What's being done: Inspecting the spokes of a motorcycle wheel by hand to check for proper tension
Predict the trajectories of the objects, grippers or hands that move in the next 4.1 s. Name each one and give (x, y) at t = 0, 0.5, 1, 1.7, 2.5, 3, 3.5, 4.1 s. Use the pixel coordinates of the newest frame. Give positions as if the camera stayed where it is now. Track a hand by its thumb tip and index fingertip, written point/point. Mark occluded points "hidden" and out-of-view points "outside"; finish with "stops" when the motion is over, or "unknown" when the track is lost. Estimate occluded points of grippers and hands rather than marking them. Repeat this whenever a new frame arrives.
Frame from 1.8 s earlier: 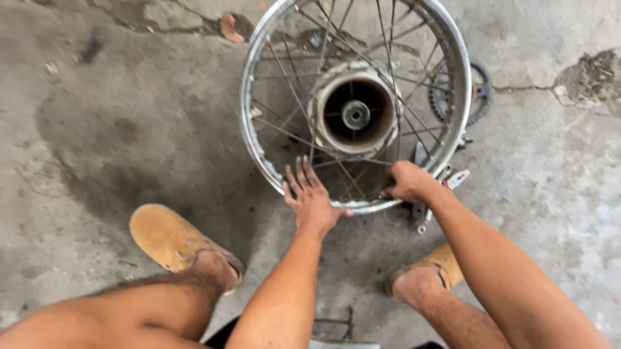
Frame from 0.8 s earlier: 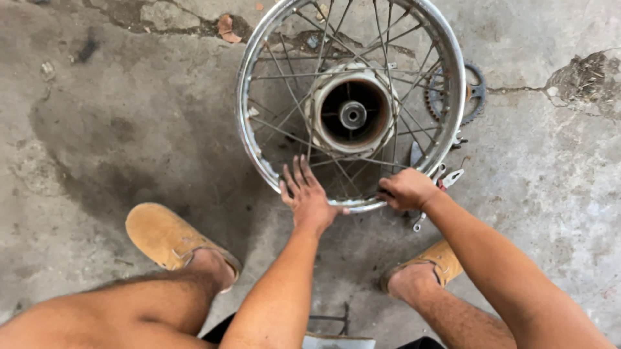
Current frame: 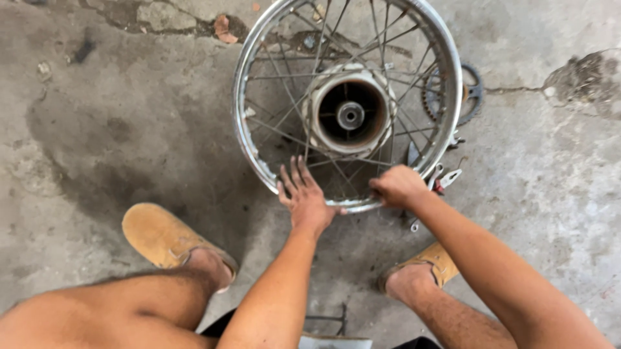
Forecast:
spoked motorcycle wheel: (349, 113) (350, 113) (349, 113) (358, 119) (359, 122) (365, 127) (366, 120) (339, 114)
small dark spoke wrench: hidden hidden hidden hidden (369, 215) (370, 220) (371, 218) (366, 203)
right hand: (382, 197)/(380, 188) (378, 193)/(380, 186) (376, 196)/(385, 189) (372, 210)/(380, 211) (369, 213)/(371, 223) (365, 213)/(368, 222) (365, 209)/(367, 217) (365, 200)/(366, 209)

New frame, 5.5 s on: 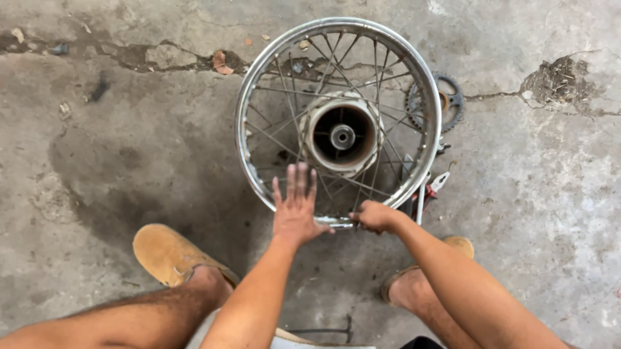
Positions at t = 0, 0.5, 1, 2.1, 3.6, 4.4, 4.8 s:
small dark spoke wrench: (356, 222) (355, 223) (354, 223) (352, 226) (336, 234) stops
left hand: (328, 232)/(313, 172) (324, 236)/(348, 176) (330, 235)/(344, 185) (330, 231)/(344, 192) (335, 228)/(344, 195) (333, 225)/(342, 199) (332, 227)/(342, 200)
right hand: (352, 217)/(358, 226) (353, 222)/(357, 221) (350, 220)/(359, 232) (351, 223)/(356, 237) (340, 226)/(334, 235) (335, 227)/(332, 244) (334, 229)/(330, 251)

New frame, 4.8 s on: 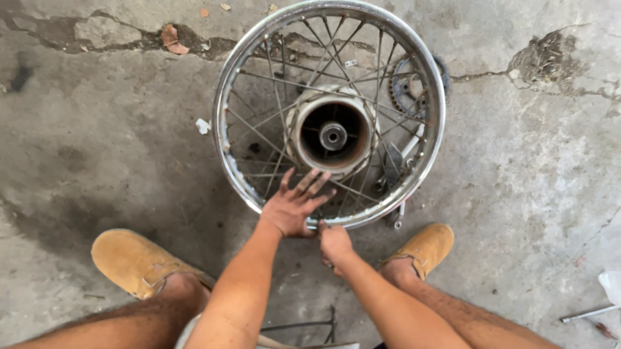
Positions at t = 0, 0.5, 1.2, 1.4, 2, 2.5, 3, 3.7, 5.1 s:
spoked motorcycle wheel: (332, 130) (331, 129) (324, 116) (334, 106) (321, 101) (315, 96) (313, 99) (316, 105) (316, 109)
small dark spoke wrench: (321, 229) (341, 227) (354, 207) (344, 197) (338, 200) (350, 196) hidden hidden (355, 203)
left hand: (318, 226)/(328, 196) (317, 233)/(328, 197) (310, 207)/(301, 191) (287, 196)/(290, 179) (317, 225)/(334, 178) (333, 210)/(332, 179) (333, 213)/(332, 179) (334, 217)/(343, 153) (334, 225)/(337, 157)
right hand: (321, 225)/(317, 248) (332, 218)/(343, 232) (349, 203)/(354, 219) (336, 196)/(339, 214) (334, 198)/(337, 213) (348, 199)/(350, 203) (354, 191)/(358, 193) (357, 190)/(366, 193) (354, 202)/(356, 206)

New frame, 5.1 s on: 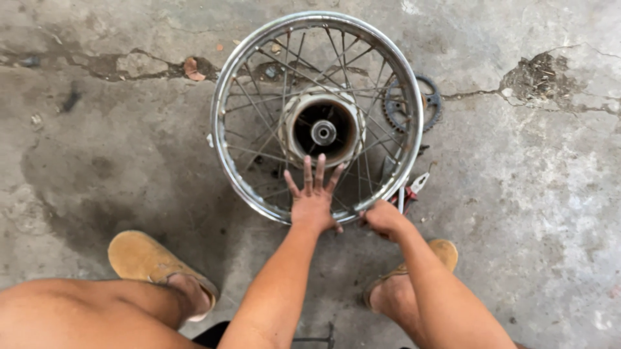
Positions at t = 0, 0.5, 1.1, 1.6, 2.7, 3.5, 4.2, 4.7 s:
small dark spoke wrench: (363, 217) (363, 214) (354, 221) (346, 224) (364, 214) (365, 214) stops
left hand: (339, 231)/(339, 166) (339, 231)/(339, 166) (339, 230)/(338, 165) (335, 223)/(340, 168) (338, 228)/(336, 187) (340, 229)/(334, 190) (334, 230)/(333, 192) (337, 231)/(343, 200)
right hand: (361, 215)/(364, 221) (362, 213)/(366, 218) (353, 216)/(352, 225) (348, 223)/(347, 233) (361, 211)/(364, 222) (361, 212)/(364, 222) (362, 215)/(366, 230) (366, 219)/(371, 232)

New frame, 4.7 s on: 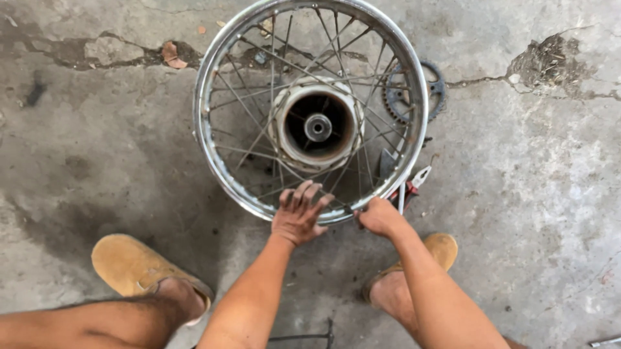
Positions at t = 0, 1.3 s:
left hand: (325, 227)/(330, 196) (323, 175)/(307, 182)

